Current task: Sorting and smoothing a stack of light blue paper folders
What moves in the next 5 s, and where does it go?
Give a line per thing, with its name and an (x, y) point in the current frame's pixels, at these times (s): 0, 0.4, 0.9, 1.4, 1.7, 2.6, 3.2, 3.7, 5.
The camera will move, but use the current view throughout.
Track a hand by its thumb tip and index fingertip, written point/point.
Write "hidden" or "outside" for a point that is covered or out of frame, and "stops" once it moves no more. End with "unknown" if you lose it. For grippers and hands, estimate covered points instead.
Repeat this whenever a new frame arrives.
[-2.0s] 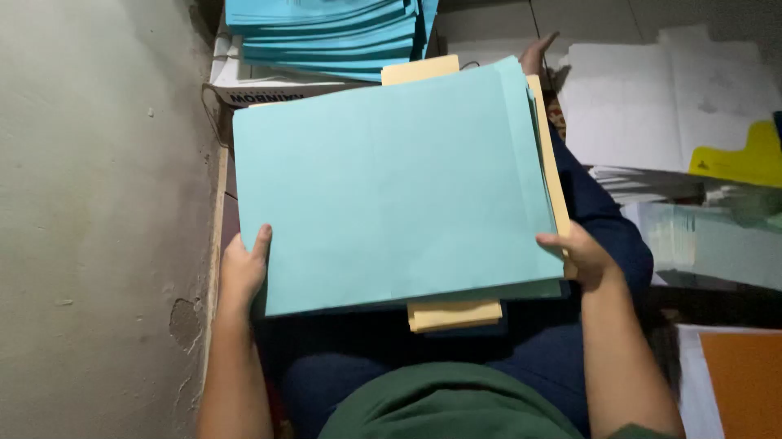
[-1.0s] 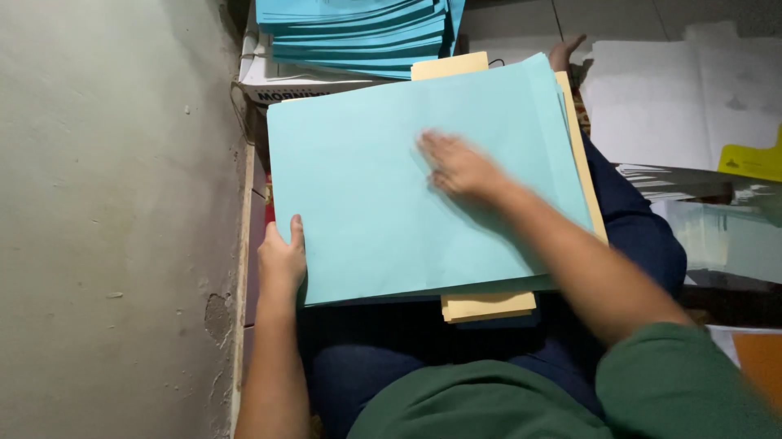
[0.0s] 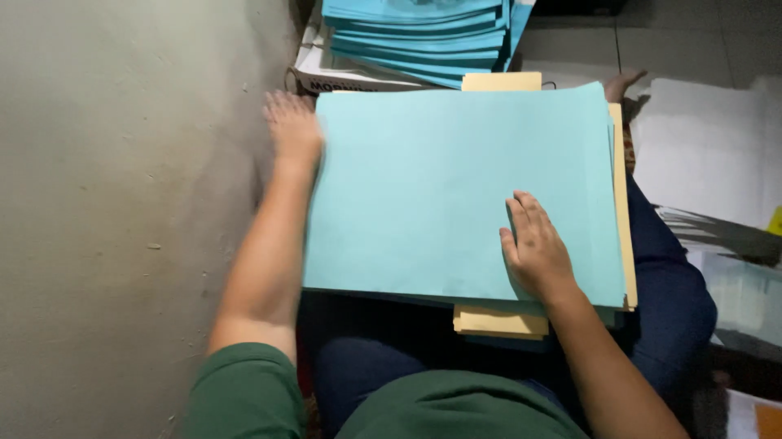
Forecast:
light blue paper folder: (462, 195) (462, 195) (457, 199) (457, 198) (450, 199) (399, 201) stops
left hand: (314, 111)/(292, 95) (466, 227)/(473, 200) (465, 233)/(472, 211) (400, 212)/(402, 199) (312, 208)/(297, 204) (511, 209)/(516, 174) (512, 202)/(509, 162) stops
right hand: (502, 230)/(509, 201) (510, 226)/(515, 200) (605, 251)/(619, 229) (596, 245)/(616, 218) (590, 243)/(597, 222) (528, 275)/(515, 237) (510, 246)/(518, 205) (512, 222)/(518, 185) (507, 142)/(513, 109)

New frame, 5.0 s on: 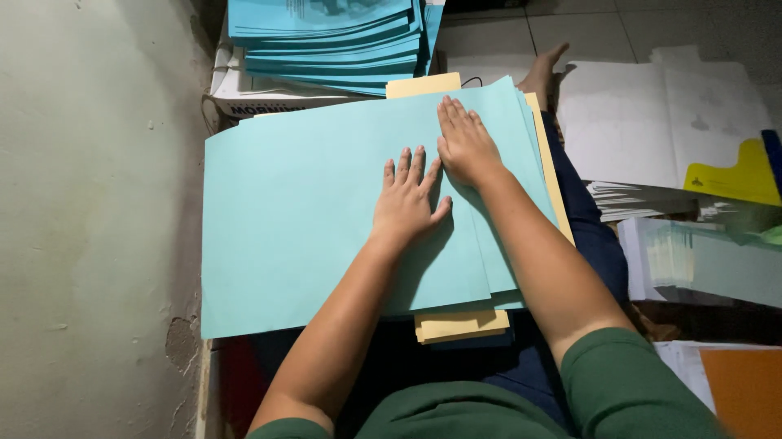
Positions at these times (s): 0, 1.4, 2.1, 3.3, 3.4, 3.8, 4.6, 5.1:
light blue paper folder: (336, 213) (342, 212) (341, 212) (339, 218) (339, 216) (339, 217) (456, 205) (397, 232)
left hand: (449, 200)/(438, 160) (446, 200)/(434, 160) (444, 196)/(434, 160) (461, 137)/(454, 106) (463, 156)/(456, 123) (458, 278)/(450, 236) (378, 238)/(393, 234) (344, 237)/(345, 254)
right hand: (439, 140)/(439, 107) (450, 184)/(449, 148) (445, 160)/(445, 126) (465, 260)/(465, 220) (465, 259)/(464, 219) (472, 278)/(474, 248) (603, 202)/(605, 190) (430, 309)/(415, 262)

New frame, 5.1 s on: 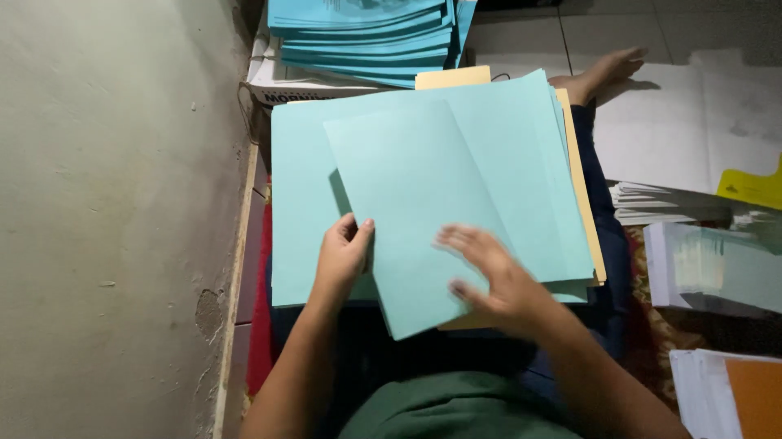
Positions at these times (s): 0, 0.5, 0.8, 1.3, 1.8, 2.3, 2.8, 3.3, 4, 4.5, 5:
left hand: (369, 222)/(369, 238) (381, 217)/(359, 181) (470, 193)/(470, 162) (438, 172)/(428, 138) (438, 173)/(427, 139) (439, 173)/(427, 140) (436, 170)/(423, 138) (374, 211)/(346, 182) (389, 152)/(351, 127) (400, 161)/(384, 131) (400, 159)/(384, 129)
right hand: (452, 289)/(439, 245) (457, 246)/(466, 207) (460, 243)/(470, 203) (475, 236)/(481, 197) (446, 171)/(454, 137) (443, 158)/(449, 125) (444, 166)/(454, 132) (451, 180)/(460, 146) (440, 172)/(455, 136) (435, 154)/(442, 121) (476, 236)/(483, 198)

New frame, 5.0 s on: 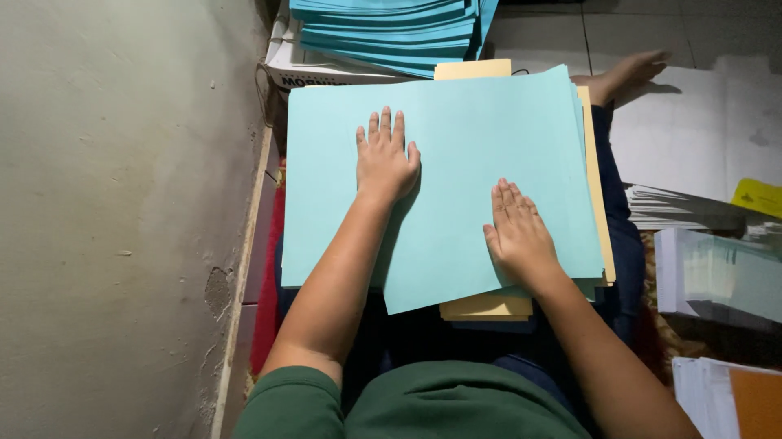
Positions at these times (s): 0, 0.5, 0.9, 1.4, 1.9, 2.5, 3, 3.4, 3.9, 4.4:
left hand: (413, 147)/(400, 116) (426, 176)/(411, 141) (432, 266)/(417, 227) (392, 154)/(357, 129) (414, 136)/(407, 107) (412, 136)/(400, 109) (410, 137)/(400, 110) (409, 133)/(399, 107) (387, 200)/(365, 166) (408, 297)/(422, 265)
right hand: (485, 228)/(494, 191) (484, 227)/(494, 190) (474, 231)/(488, 192) (467, 180)/(478, 145) (439, 127)/(440, 96) (489, 233)/(494, 194) (454, 143)/(462, 110) (456, 165)/(467, 130) (471, 197)/(482, 160) (484, 196)/(497, 166)

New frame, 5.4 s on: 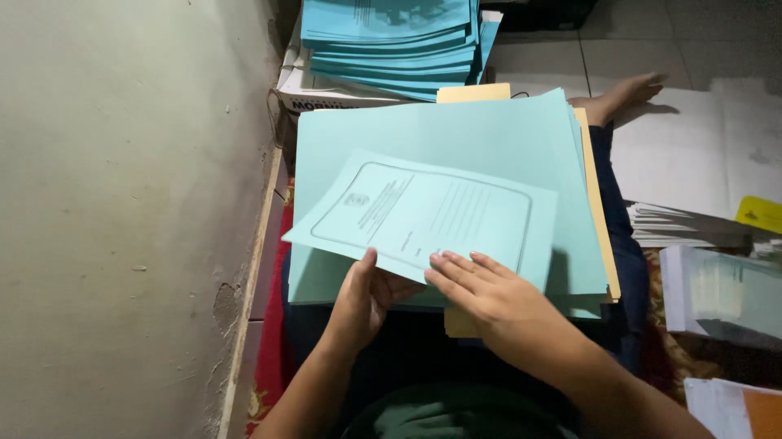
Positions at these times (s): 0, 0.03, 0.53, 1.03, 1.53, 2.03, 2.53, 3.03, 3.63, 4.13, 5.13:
light blue paper folder: (425, 222) (422, 226) (408, 208) (428, 138) (416, 11) (414, 33) stops
light blue paper folder: (458, 140) (458, 140) (458, 140) (458, 140) (458, 140) (458, 140) (437, 202) (448, 189) (443, 191) (432, 190) (393, 199)
left hand: (376, 256)/(402, 241) (377, 250)/(405, 245) (392, 263)/(387, 284) (388, 199)/(386, 192) (401, 133)/(412, 132) (425, 148)/(422, 153) (463, 213)/(462, 183) (458, 210)/(462, 184) (457, 208)/(462, 184) (454, 210)/(456, 186) (494, 233)/(497, 195)
right hand: (482, 300)/(430, 271) (476, 303)/(427, 275) (539, 275)/(531, 258) (514, 215)/(527, 190) (476, 50)/(481, 24) (481, 118)/(478, 107) (574, 252)/(594, 222) (576, 253)/(581, 221) (556, 262)/(559, 230) (571, 273)/(563, 231) (489, 287)/(502, 246)

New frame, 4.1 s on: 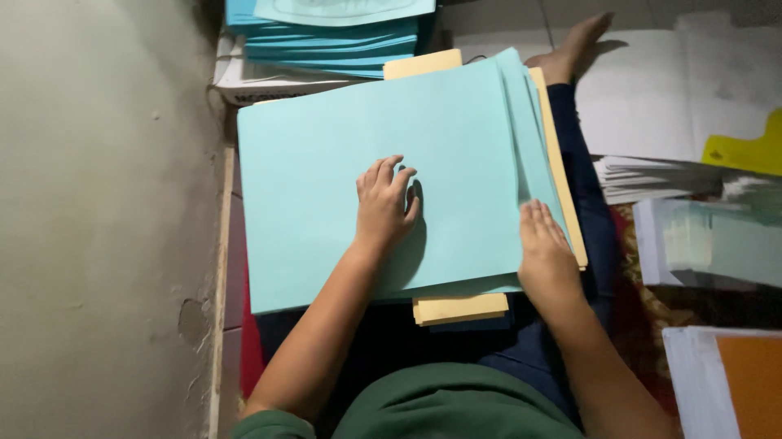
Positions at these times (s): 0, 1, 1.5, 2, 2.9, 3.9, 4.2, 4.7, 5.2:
light blue paper folder: (379, 185) (340, 198) stops
left hand: (413, 198)/(412, 173) (453, 220)/(451, 179) (459, 187)/(459, 154) (454, 182)/(449, 146) (452, 183)/(445, 148) (448, 176)/(439, 145) stops
right hand: (538, 249)/(526, 207) (454, 276)/(465, 230) (464, 233)/(463, 194) (464, 210)/(462, 173) (449, 140)/(448, 106) (445, 118)/(445, 85) (459, 190)/(460, 155) (452, 158)/(452, 123) (457, 180)/(458, 144)

